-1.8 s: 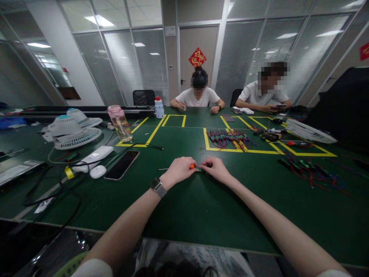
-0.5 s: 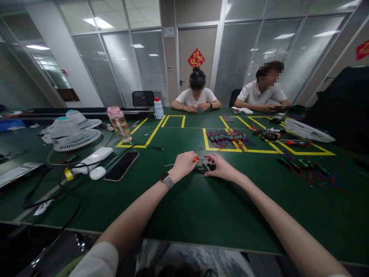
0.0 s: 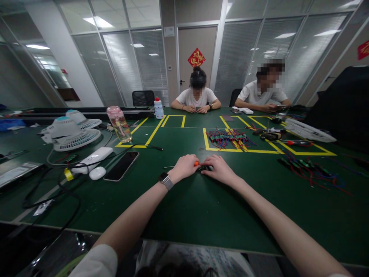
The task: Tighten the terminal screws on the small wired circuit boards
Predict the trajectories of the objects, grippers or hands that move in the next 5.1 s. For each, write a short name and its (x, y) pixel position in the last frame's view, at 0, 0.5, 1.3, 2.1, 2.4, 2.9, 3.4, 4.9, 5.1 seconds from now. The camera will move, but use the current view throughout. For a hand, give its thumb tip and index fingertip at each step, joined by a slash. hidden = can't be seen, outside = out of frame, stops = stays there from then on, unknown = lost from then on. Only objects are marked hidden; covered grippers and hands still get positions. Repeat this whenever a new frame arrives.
orange and black screwdriver: (195, 163) (192, 161) (189, 164) (191, 166) (191, 167) (192, 168) (192, 169) (192, 163) (187, 146)
small wired circuit board: (204, 168) (202, 168) (275, 166) (286, 162) (286, 161) hidden hidden hidden hidden
small wired circuit board: hidden hidden hidden hidden hidden hidden (212, 138) (201, 154) (201, 169)
left hand: (200, 165)/(198, 166) (196, 161)/(195, 162) (193, 164)/(193, 165) (194, 167)/(194, 168) (195, 166)/(195, 168) (196, 167)/(196, 168) (195, 169)/(195, 170) (196, 162)/(196, 160) (189, 150)/(192, 137)
right hand: (202, 173)/(200, 167) (203, 171)/(201, 168) (273, 166)/(277, 167) (286, 164)/(292, 164) (285, 162)/(291, 164) (273, 150)/(279, 149) (211, 142)/(209, 140) (202, 156)/(199, 152) (203, 171)/(198, 166)

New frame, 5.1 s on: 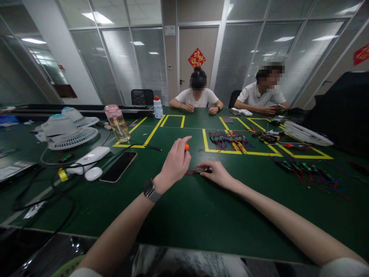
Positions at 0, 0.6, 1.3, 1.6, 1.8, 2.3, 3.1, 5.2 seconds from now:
orange and black screwdriver: (187, 148) (189, 156) (191, 158) (191, 158) (192, 158) (193, 158) (198, 157) (195, 157)
left hand: (189, 151)/(192, 138) (191, 148)/(187, 143) (193, 150)/(189, 144) (194, 151)/(191, 144) (195, 151)/(192, 144) (195, 152)/(192, 144) (206, 149)/(204, 146) (193, 145)/(196, 140)
right hand: (202, 173)/(197, 168) (202, 177)/(199, 176) stops

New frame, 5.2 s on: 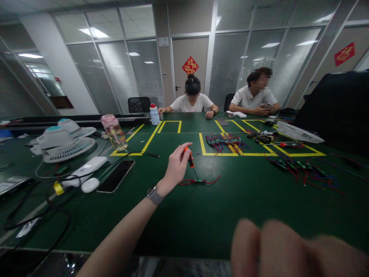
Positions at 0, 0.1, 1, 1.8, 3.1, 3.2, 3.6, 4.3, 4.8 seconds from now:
orange and black screwdriver: (191, 162) (189, 160) (198, 158) (193, 161) stops
left hand: (188, 150)/(191, 144) (186, 149)/(191, 144) (203, 157)/(206, 154) (194, 154)/(197, 148) (193, 152)/(195, 149) (192, 151)/(193, 148) (196, 155)/(197, 149) (192, 153)/(196, 141) (193, 153)/(198, 147)

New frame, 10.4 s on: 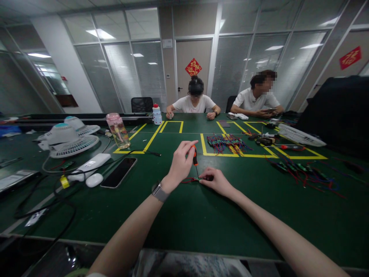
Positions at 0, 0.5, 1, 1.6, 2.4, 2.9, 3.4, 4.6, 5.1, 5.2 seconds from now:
left hand: (195, 148)/(200, 142) (197, 149)/(202, 143) (200, 150)/(206, 147) (200, 152)/(201, 147) (197, 152)/(200, 147) (198, 150)/(200, 150) (198, 152)/(202, 150) (198, 151)/(200, 149) (195, 151)/(201, 147) (197, 151)/(203, 146)

